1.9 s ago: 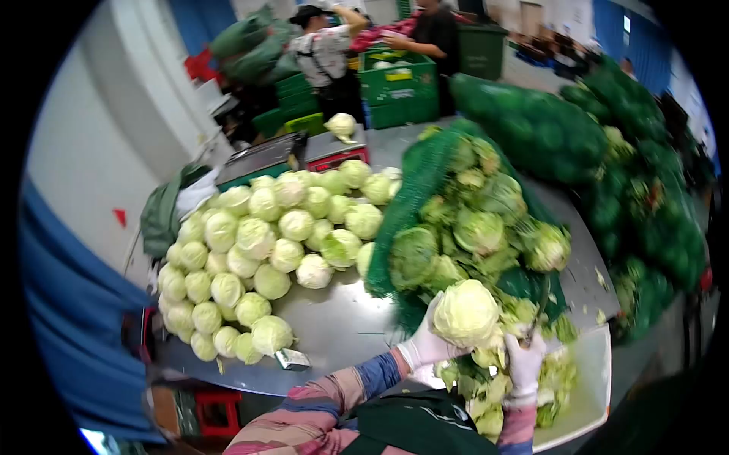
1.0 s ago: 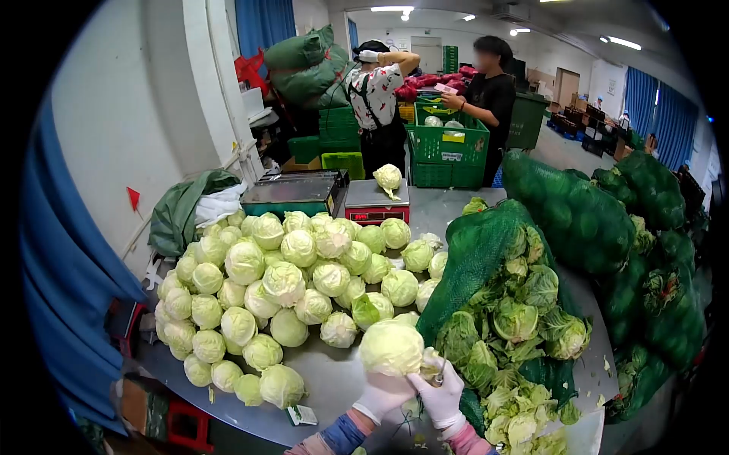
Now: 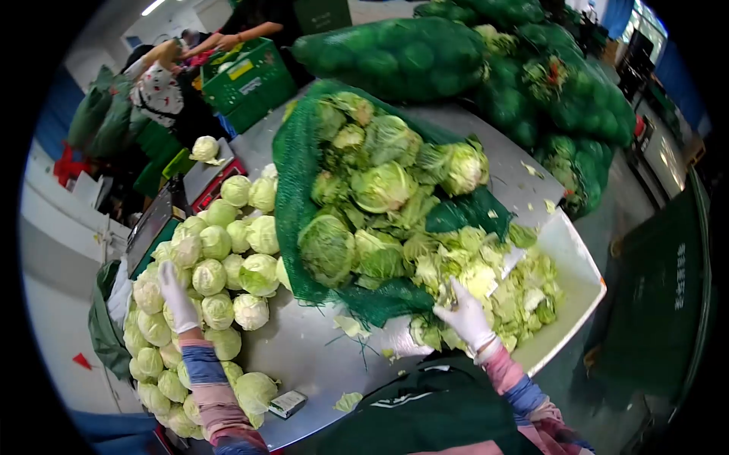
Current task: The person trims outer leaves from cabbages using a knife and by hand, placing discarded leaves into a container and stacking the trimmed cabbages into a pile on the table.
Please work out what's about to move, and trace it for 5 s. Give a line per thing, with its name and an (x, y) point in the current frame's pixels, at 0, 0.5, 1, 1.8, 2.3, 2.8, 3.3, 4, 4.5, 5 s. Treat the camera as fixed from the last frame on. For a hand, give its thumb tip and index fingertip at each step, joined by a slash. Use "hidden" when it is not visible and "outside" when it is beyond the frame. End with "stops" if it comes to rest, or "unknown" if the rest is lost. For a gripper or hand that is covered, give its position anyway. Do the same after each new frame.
green cabbage: (377, 254) (377, 254) (385, 256) (452, 293) (466, 280) (470, 278) (440, 288) (464, 291) stops
large green cabbage: (327, 247) (329, 244) (365, 278) stops
knife: (458, 292) (506, 290) (476, 300) (486, 301) (479, 288) (488, 283) (526, 294) (490, 269) (486, 266) (500, 276)
left hand: (168, 266)/(166, 257) (343, 260)/(302, 224) (389, 250)/(366, 229) (460, 306)/(429, 269) (476, 297)/(446, 251) (483, 293)/(454, 251) (454, 289)/(422, 274) (476, 290)/(457, 267) (464, 300)/(454, 272) (462, 298)/(451, 273)
right hand: (437, 309)/(454, 275) (503, 313)/(507, 294) (482, 330)/(484, 311) (483, 314)/(491, 302) (484, 310)/(491, 307) (490, 299)/(493, 296) (516, 303)/(512, 308) (485, 289)/(489, 272) (484, 288)/(491, 277) (495, 279)/(498, 273)

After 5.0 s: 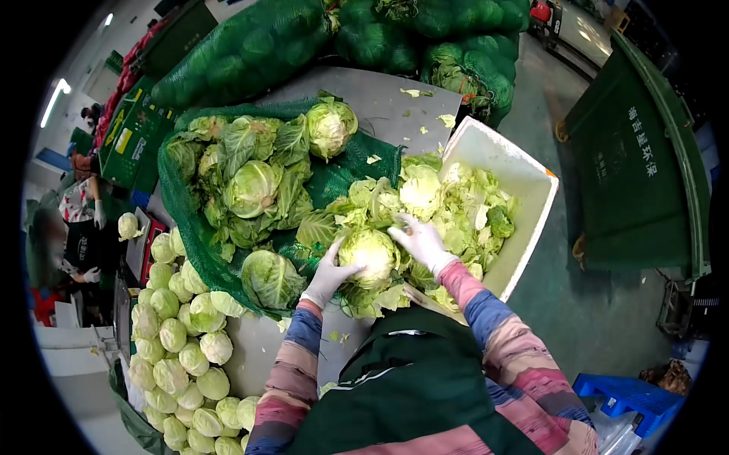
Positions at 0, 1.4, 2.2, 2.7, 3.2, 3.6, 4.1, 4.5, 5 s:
green cabbage: (368, 257) (340, 260) (389, 256) (397, 257) (382, 256) (379, 258) (386, 256) (387, 251) (385, 260)
knife: (399, 222) (390, 214) (395, 246) (395, 240) (395, 234) (413, 225) (407, 238) (393, 238) (416, 220)
left hand: (362, 263)/(349, 239) (335, 256)/(328, 258) (407, 278)/(366, 240) (410, 277)/(375, 242) (393, 277)/(356, 248) (387, 279)/(359, 246) (388, 275)/(355, 255) (405, 267)/(362, 244) (396, 275)/(359, 246)
right hand: (393, 228)/(398, 219) (389, 240)/(400, 217) (403, 258)/(407, 232) (408, 238)/(411, 225) (389, 266)/(406, 230) (424, 247)/(430, 233) (405, 252)/(415, 247) (407, 253)/(415, 232) (421, 229)/(423, 225)

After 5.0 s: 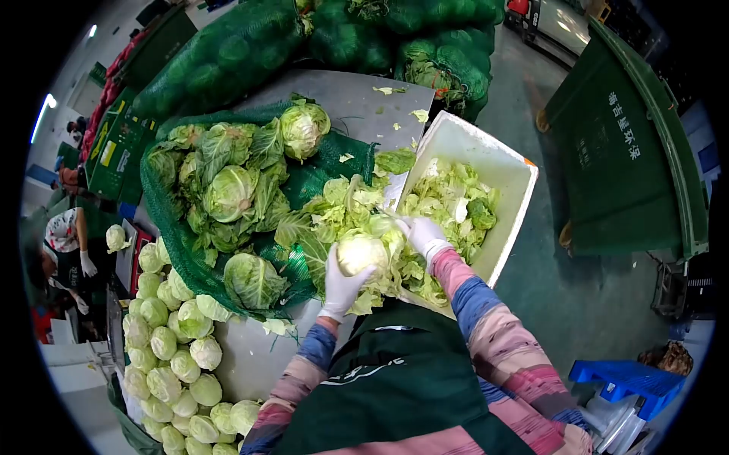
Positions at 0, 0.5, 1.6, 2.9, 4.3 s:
green cabbage: (361, 256) (346, 267) (357, 261) (354, 268) (316, 260)
knife: (391, 215) (360, 227) (379, 220) (392, 207) hidden
left hand: (372, 270)/(335, 244) (338, 261)/(332, 264) (368, 283)/(336, 246) (367, 282)/(333, 258) (285, 268)/(310, 250)
right hand: (396, 223)/(398, 220) (366, 255)/(372, 233) (390, 233)/(394, 215) (394, 219)/(394, 209) (332, 275)/(334, 227)

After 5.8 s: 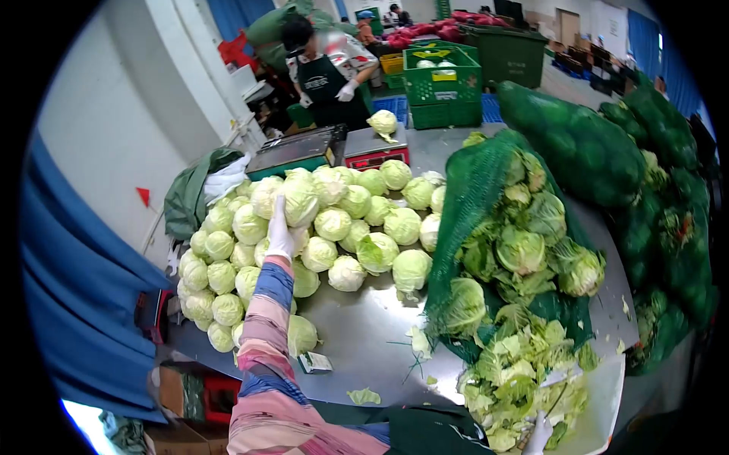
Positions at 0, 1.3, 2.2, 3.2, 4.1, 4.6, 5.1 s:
large green cabbage: (460, 307) (460, 307) (532, 348) (547, 366) (548, 367) (546, 362) (538, 378)
knife: hidden hidden (566, 360) (555, 385) (548, 387) (546, 379) (552, 405)
left hand: (279, 195)/(290, 195) (494, 272)/(482, 253) (526, 357)/(524, 329) (552, 377)/(560, 343) (556, 375)/(563, 343) (548, 370)/(555, 340) (532, 399)/(549, 359)
right hand: (541, 409)/(535, 410) (484, 387)/(492, 382) (549, 371)/(558, 354) (545, 396)/(548, 397) (543, 392)/(544, 395) (533, 392)/(542, 378) (548, 404)/(555, 396)

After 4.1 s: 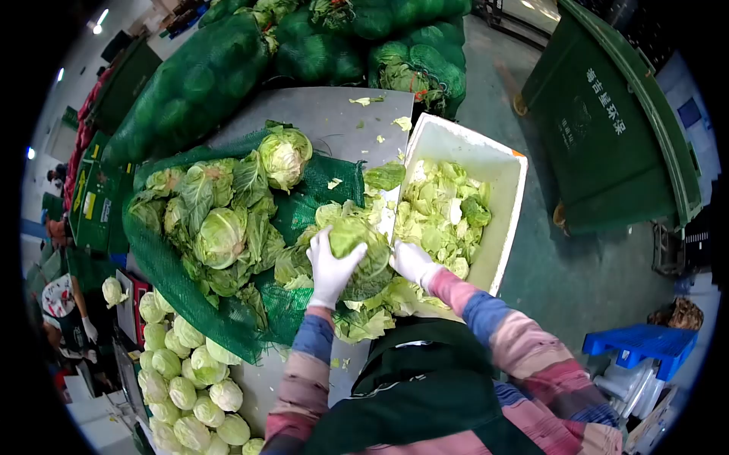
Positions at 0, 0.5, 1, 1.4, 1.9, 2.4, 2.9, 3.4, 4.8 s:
large green cabbage: (357, 250) (352, 252) (363, 275) (360, 270) (362, 273) (351, 280) (340, 285) (361, 278) (359, 276)
knife: (388, 247) (381, 241) (404, 265) (384, 240) (367, 235) (387, 231) (405, 227) (361, 253) (362, 259)
left hand: (365, 251)/(332, 229) (353, 261)/(324, 236) (380, 292)/(337, 259) (363, 274)/(324, 254) (363, 279)/(329, 258) (348, 288)/(320, 271) (327, 301)/(305, 286) (379, 287)/(327, 259) (385, 280)/(335, 265)
right hand: (390, 257)/(397, 252) (389, 263)/(380, 243) (395, 275)/(396, 253) (390, 250)/(389, 230) (374, 237)/(381, 231) (356, 276)/(382, 236) (406, 257)/(412, 247) (376, 264)/(375, 239) (372, 272)/(375, 244)

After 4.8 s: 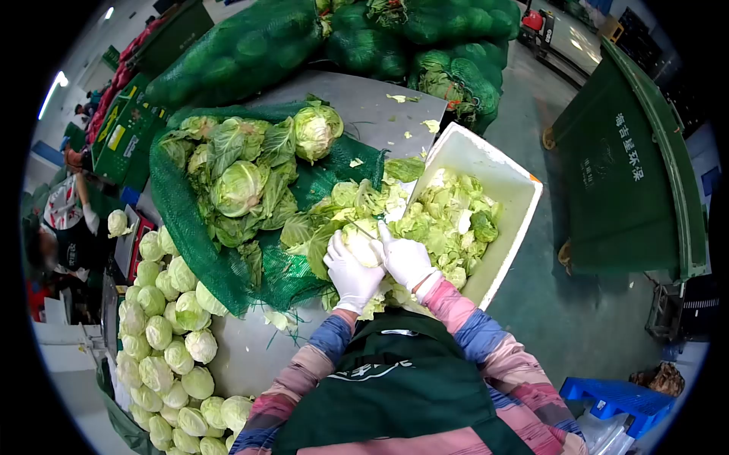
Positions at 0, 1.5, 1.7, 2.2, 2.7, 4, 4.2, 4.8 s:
large green cabbage: (361, 246) (361, 257) (357, 262) (334, 283) (328, 283) (291, 278) (288, 291) (305, 301)
knife: (367, 233) (369, 226) (365, 230) (369, 249) (344, 257) (346, 265) (356, 234) (332, 236)
left hand: (384, 258)/(341, 233) (369, 279)/(336, 241) (365, 284)/(334, 245) (330, 283)/(306, 271) (318, 276)/(308, 266) (339, 302)/(324, 271) (305, 299)/(327, 273) (269, 285)/(303, 270)
right hand: (374, 247)/(382, 223) (364, 235)/(376, 226) (359, 236)/(374, 228) (356, 256)/(374, 235) (345, 278)/(350, 257) (325, 284)/(327, 227) (342, 273)/(345, 256) (334, 294)/(338, 274)

